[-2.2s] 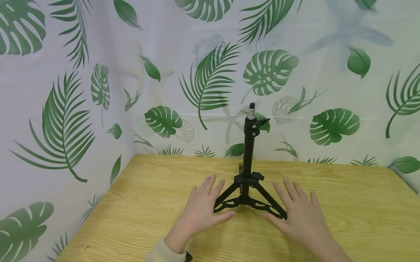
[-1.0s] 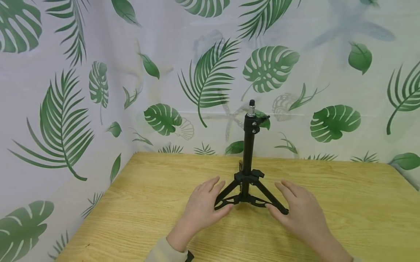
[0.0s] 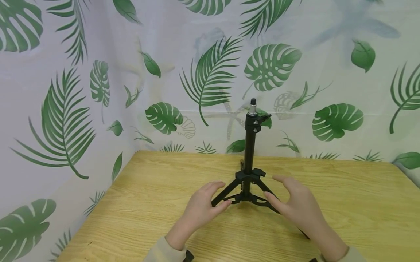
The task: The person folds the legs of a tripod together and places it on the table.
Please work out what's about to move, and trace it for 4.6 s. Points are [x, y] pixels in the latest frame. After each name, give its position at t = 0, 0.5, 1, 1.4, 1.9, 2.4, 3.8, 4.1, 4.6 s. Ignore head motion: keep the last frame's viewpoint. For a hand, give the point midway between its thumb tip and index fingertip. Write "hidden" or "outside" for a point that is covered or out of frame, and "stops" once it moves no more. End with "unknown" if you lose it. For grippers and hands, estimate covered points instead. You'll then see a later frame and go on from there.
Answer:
left hand: [233, 187] [233, 187] [231, 190] [228, 193] [225, 196] [220, 199] stops
right hand: [270, 181] [267, 172] [267, 162] [269, 153] [268, 136] [263, 118] [253, 114] [252, 118] [252, 123]

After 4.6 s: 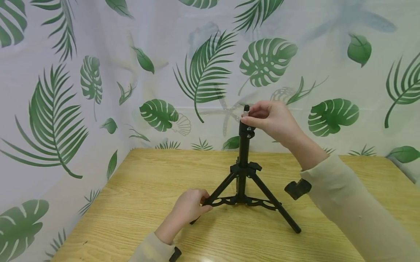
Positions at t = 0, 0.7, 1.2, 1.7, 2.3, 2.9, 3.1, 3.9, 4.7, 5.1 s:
left hand: [217, 199] [219, 198] [220, 198] [222, 195] [228, 190] [232, 186] [233, 185] [241, 182] stops

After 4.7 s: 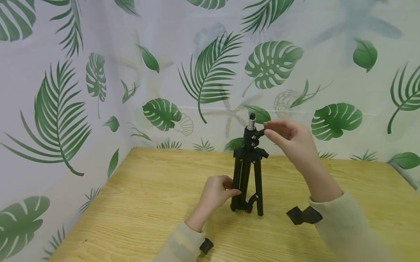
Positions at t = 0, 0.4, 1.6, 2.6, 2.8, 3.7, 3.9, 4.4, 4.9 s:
right hand: [266, 128] [272, 153] [263, 175] [258, 186] [258, 187] [258, 188] [257, 187] [255, 186] [254, 184]

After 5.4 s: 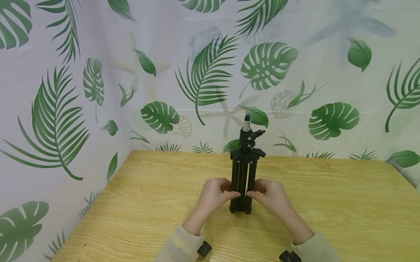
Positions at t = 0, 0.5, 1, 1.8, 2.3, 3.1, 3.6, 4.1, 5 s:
right hand: [251, 185] [259, 178] [258, 177] [259, 182] [257, 189] [252, 186] [252, 186] [252, 199] [248, 202]

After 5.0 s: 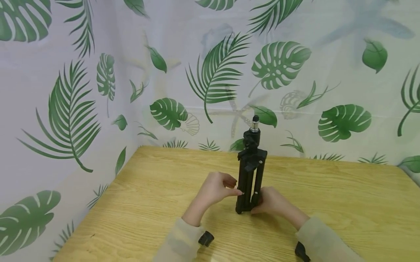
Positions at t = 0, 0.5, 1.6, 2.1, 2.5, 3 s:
black tripod: [250, 171] [250, 171] [249, 180] [249, 188] [249, 190] [248, 192]
left hand: [243, 180] [256, 123] [209, 167] [207, 181] stops
right hand: [254, 201] [255, 201] [292, 183] [290, 185] stops

